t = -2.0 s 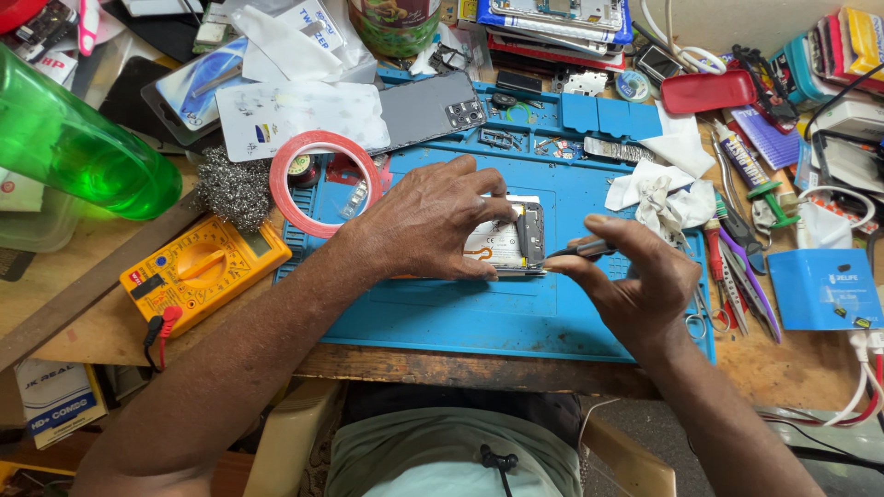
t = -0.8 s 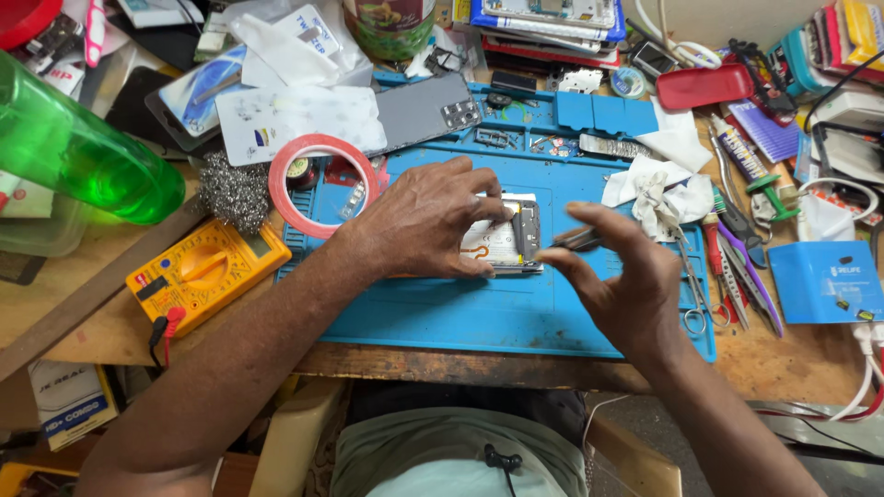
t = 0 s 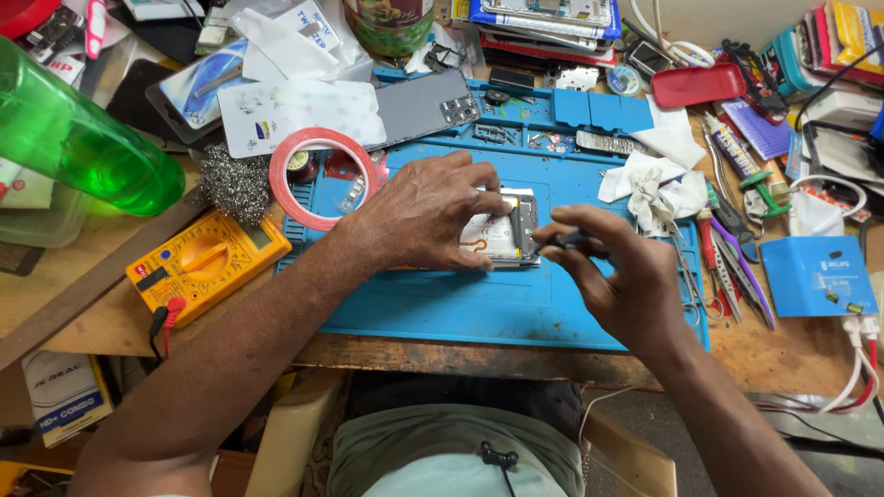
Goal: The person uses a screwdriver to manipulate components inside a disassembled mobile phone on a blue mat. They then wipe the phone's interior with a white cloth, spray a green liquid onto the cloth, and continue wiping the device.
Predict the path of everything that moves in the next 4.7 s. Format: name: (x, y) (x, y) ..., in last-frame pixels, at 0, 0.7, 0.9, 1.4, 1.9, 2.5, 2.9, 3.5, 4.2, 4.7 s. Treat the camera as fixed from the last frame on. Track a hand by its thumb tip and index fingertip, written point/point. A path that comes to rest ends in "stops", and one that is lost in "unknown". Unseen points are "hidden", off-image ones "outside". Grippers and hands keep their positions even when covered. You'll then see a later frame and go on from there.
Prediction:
precision screwdriver: (566, 240) (637, 156) (618, 137) (614, 131) (605, 229) stops
left hand: (482, 271)/(497, 217) (477, 277)/(511, 239) (477, 279)/(502, 238) (477, 277)/(505, 237) (479, 272)/(507, 234) (480, 277)/(507, 233) (479, 276)/(507, 231) (492, 277)/(525, 268) (497, 275)/(524, 266) (478, 273)/(516, 225)
right hand: (543, 257)/(554, 212) (624, 153)/(702, 93) (604, 139)/(668, 78) (597, 132)/(649, 76) (607, 232)/(645, 184) (600, 232)/(639, 184) (599, 231)/(641, 184) (598, 231)/(638, 184) (602, 234)/(645, 188) (598, 237)/(644, 190)

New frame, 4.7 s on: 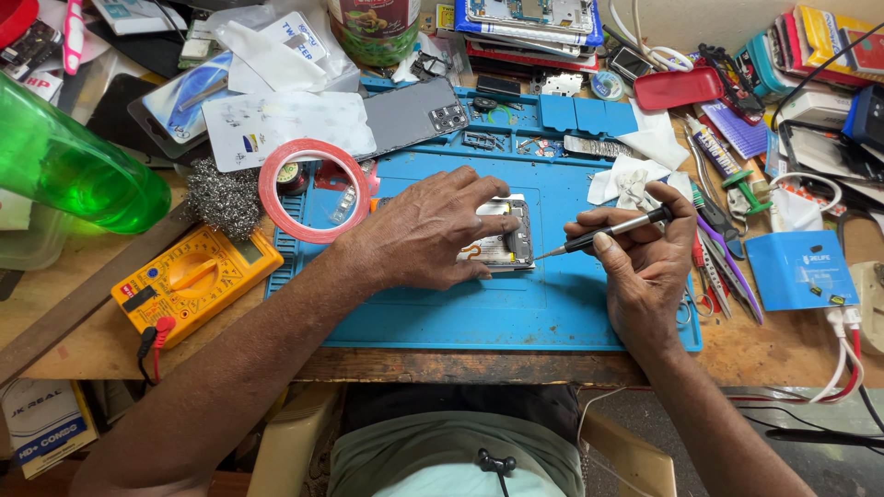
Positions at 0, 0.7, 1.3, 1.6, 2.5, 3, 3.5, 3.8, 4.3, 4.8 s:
precision screwdriver: (605, 233) (572, 235) (567, 236) (577, 234) (578, 224) (590, 229) (603, 128) (619, 134) (615, 154) (599, 159)
left hand: (480, 277)/(517, 228) (483, 270)/(512, 213) (482, 269)/(506, 202) (483, 271)/(512, 213) (487, 269)/(505, 231) (485, 276)/(503, 235) (479, 284)/(505, 212) (486, 282)/(500, 199) (482, 212)/(489, 197) (518, 214)/(505, 197)
right hand: (600, 239)/(645, 190) (543, 248)/(572, 192) (542, 254)/(551, 204) (554, 237)/(585, 184) (547, 234)/(579, 181) (559, 250)/(593, 195) (576, 138)/(624, 85) (591, 139)/(655, 88) (592, 153)/(651, 100) (595, 152)/(649, 97)

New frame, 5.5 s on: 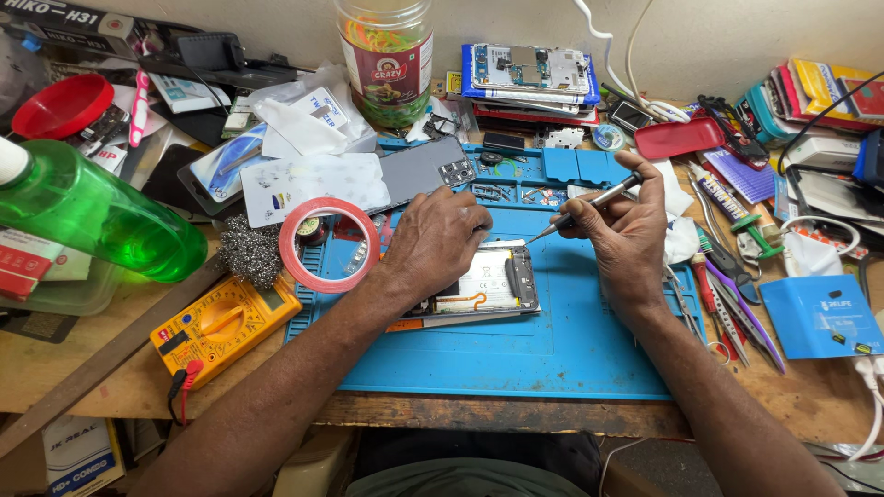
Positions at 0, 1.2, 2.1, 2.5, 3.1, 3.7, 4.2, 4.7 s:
precision screwdriver: (587, 208) (571, 210) (576, 212) (554, 219) (534, 220) (530, 217) (537, 212) (542, 210)
left hand: (485, 233)/(483, 228) (480, 260)/(513, 252) (499, 279)/(500, 249) (497, 325)/(499, 249) (491, 319)/(502, 259) stops
right hand: (572, 204)/(616, 157) (558, 205)/(593, 164) (561, 213)/(603, 167) (541, 232)/(562, 178) (529, 229)/(519, 181) (519, 240)/(515, 184) (518, 231)/(519, 180) (533, 223)/(548, 167)

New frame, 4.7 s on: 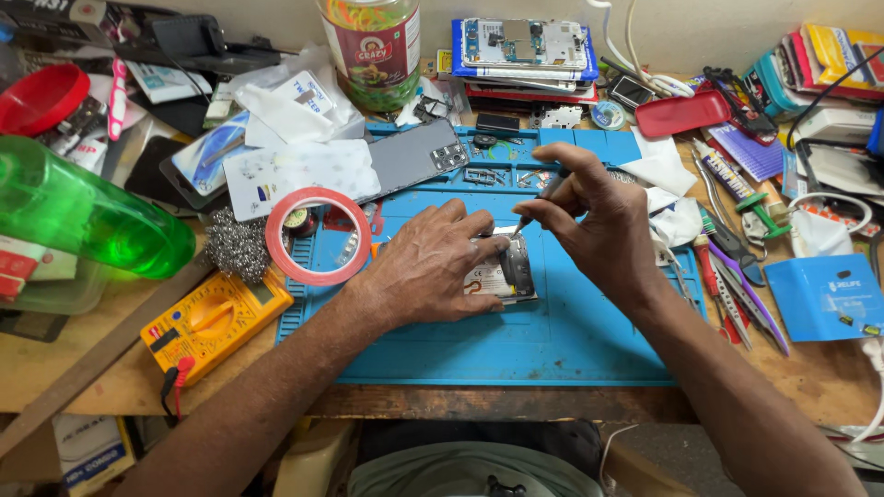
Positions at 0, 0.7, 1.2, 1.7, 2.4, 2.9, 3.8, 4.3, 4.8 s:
precision screwdriver: (543, 197) (539, 203) (532, 196) (520, 202) (586, 216) (584, 211) (583, 212) (545, 224) (551, 213)
left hand: (493, 310)/(499, 248) (487, 309)/(497, 251) (463, 220)/(454, 208) (470, 245)/(465, 230) (485, 270)/(493, 244) (486, 286)/(497, 253) (486, 316)/(500, 251) (484, 321)/(496, 249) (480, 313)/(508, 272)
right hand: (534, 211)/(548, 152) (522, 214)/(537, 143) (528, 199)/(559, 140) (526, 206)/(557, 140) (578, 201)/(621, 153) (580, 202)/(619, 162) (577, 210)/(622, 162) (544, 225)/(570, 179) (555, 207)/(572, 168)

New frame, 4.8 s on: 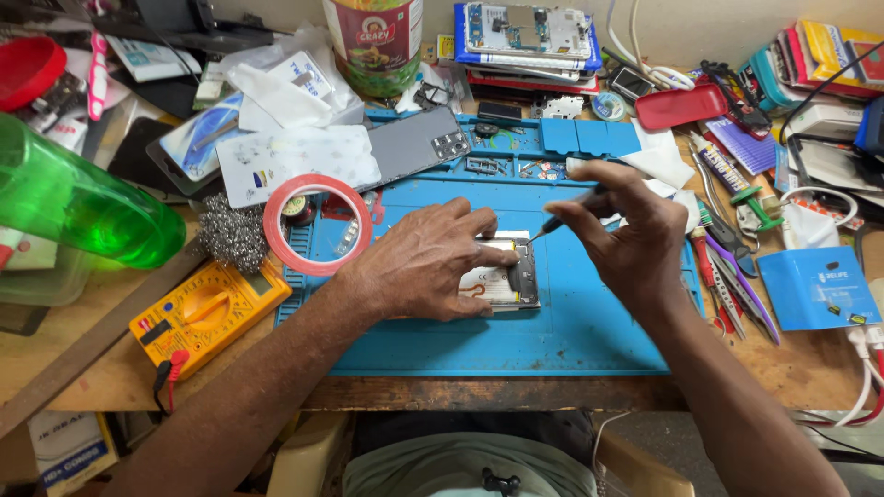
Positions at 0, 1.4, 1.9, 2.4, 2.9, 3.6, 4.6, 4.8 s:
precision screwdriver: (572, 214) (563, 208) (585, 262) (647, 277) stops
crumpled stained white rag: (684, 210) (684, 210) (684, 210) (710, 229) (671, 226) (767, 217) stops
small white wiping cloth: hidden hidden hidden hidden hidden (555, 429) outside outside
left hand: (483, 312)/(511, 271) (486, 308)/(518, 262) (490, 307)/(511, 254) (534, 272)/(547, 211) (416, 386)/(411, 335) (557, 423)/(551, 400) (79, 181)/outside (142, 182)/(12, 138)
right hand: (560, 205)/(579, 166) (539, 229)/(548, 177) (576, 284)/(587, 232) (711, 239)/(719, 229) (690, 238)/(700, 213) (571, 418)/(556, 393) outside (36, 130)/(34, 122)

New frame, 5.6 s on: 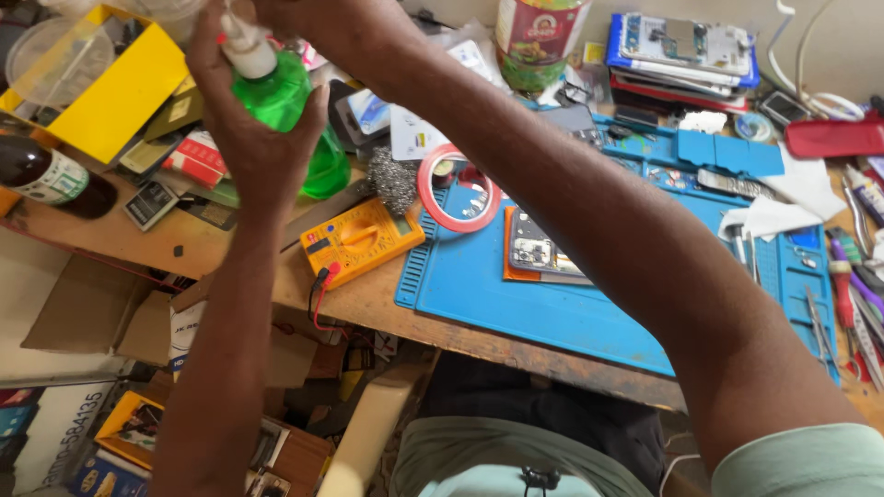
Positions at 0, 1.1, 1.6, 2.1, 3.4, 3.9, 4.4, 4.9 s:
disassembled phone: (544, 248) (587, 254) (590, 255) (593, 252) (589, 260) (573, 271) (548, 253) (555, 262)
small white wiping cloth: (243, 11) (645, 260) (635, 222) (640, 235) (629, 225) (631, 259) (622, 247) (612, 233)
left hand: (325, 94)/(216, 35) (597, 282)/(611, 239) (592, 285)/(610, 242) (586, 285)/(606, 241) (583, 291)/(606, 252) (568, 304)/(605, 274) (550, 283)/(584, 254) (555, 294)/(589, 269)
right hand: (244, 11)/(253, 14) (640, 250)/(647, 257) (634, 232)/(647, 244) (634, 239)/(649, 259) (627, 237)/(644, 247) (635, 269)/(658, 268) (604, 247)/(623, 251) (616, 242)/(624, 232)

